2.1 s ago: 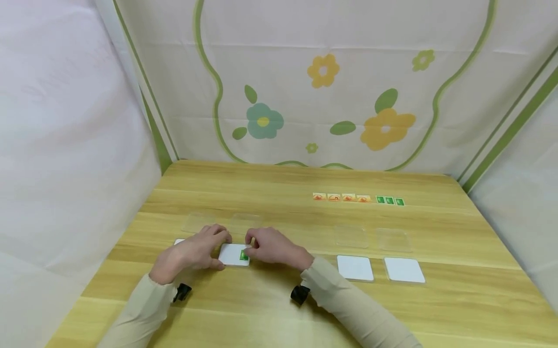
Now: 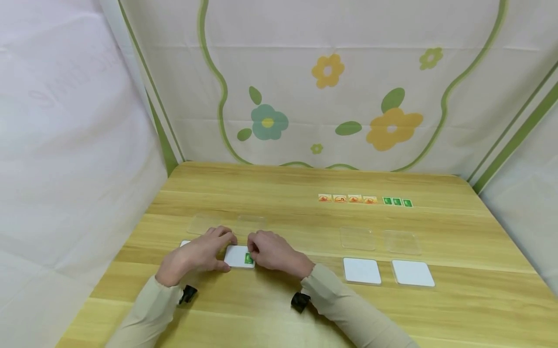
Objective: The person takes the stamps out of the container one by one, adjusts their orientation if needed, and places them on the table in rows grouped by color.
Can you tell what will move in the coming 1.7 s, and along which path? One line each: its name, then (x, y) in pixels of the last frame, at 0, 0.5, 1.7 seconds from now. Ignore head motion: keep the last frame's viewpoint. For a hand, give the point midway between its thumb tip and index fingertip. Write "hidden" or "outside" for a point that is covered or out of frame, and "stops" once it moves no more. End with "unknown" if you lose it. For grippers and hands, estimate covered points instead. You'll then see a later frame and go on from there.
green stamp: (249, 258) (250, 251) (282, 226)
right hand: (250, 256) (252, 249) (283, 225)

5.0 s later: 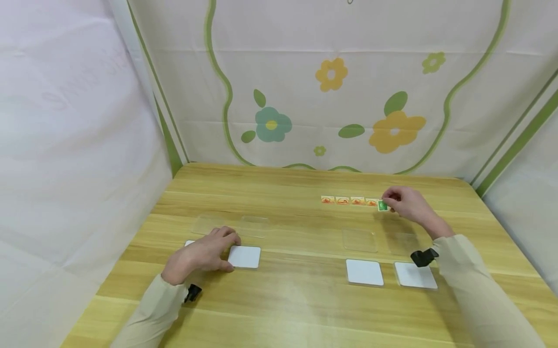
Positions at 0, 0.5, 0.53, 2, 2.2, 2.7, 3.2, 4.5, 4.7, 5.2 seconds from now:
green stamp: (383, 206) (399, 203) (399, 203) (423, 207) (422, 207) (421, 206) (420, 206) hidden hidden (421, 207)
left hand: (234, 260) (234, 259) (234, 259) (234, 260) (234, 260) (234, 259) (234, 260) (237, 253) (235, 248) (231, 230)
right hand: (386, 202) (401, 197) (402, 196) (426, 202) (426, 202) (425, 202) (424, 201) (401, 185) (394, 182) (371, 188)

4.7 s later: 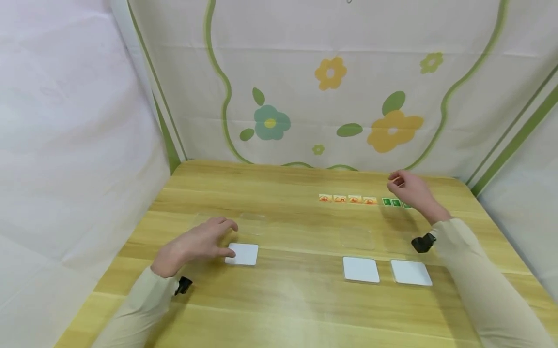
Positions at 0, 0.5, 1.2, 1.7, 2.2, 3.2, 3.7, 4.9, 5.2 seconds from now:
left hand: (234, 245) (229, 228) (211, 222) (195, 227) (186, 244) (184, 253) stops
right hand: (391, 181) (369, 186) (328, 199) (293, 205) (253, 220) (192, 250) stops

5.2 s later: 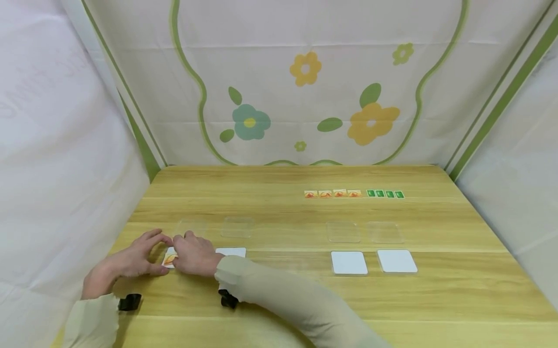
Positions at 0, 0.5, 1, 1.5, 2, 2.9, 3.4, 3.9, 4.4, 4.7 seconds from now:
orange stamp: (170, 260) (170, 260) (183, 244) (203, 229) (217, 214) (254, 199) (268, 195) (279, 190) (288, 193) (293, 194)
right hand: (172, 260) (175, 258) (188, 243) (206, 229) (222, 214) (258, 198) (271, 193) (283, 188) (292, 189) (296, 190)

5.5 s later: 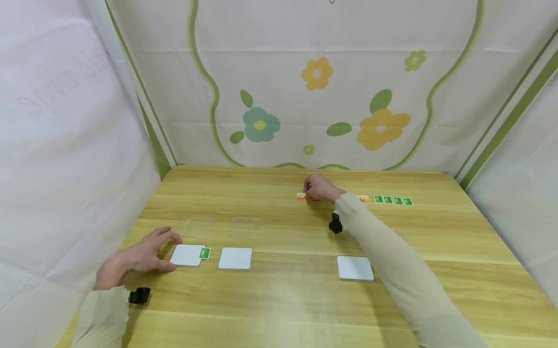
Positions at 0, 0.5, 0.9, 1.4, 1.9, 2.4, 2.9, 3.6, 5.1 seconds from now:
right hand: (307, 194) (306, 192) (292, 191) (265, 205) (250, 210) (239, 220) (228, 235) (211, 250) (204, 259)

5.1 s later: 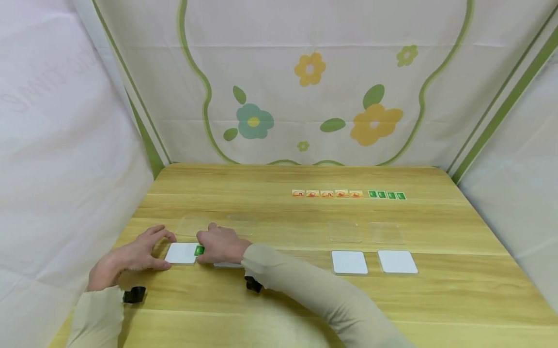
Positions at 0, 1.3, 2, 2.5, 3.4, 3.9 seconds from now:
green stamp: (200, 250) (197, 249) (209, 232) (218, 223) (251, 203) (279, 194)
right hand: (198, 257) (196, 255) (207, 238) (218, 228) (251, 208) (280, 199)

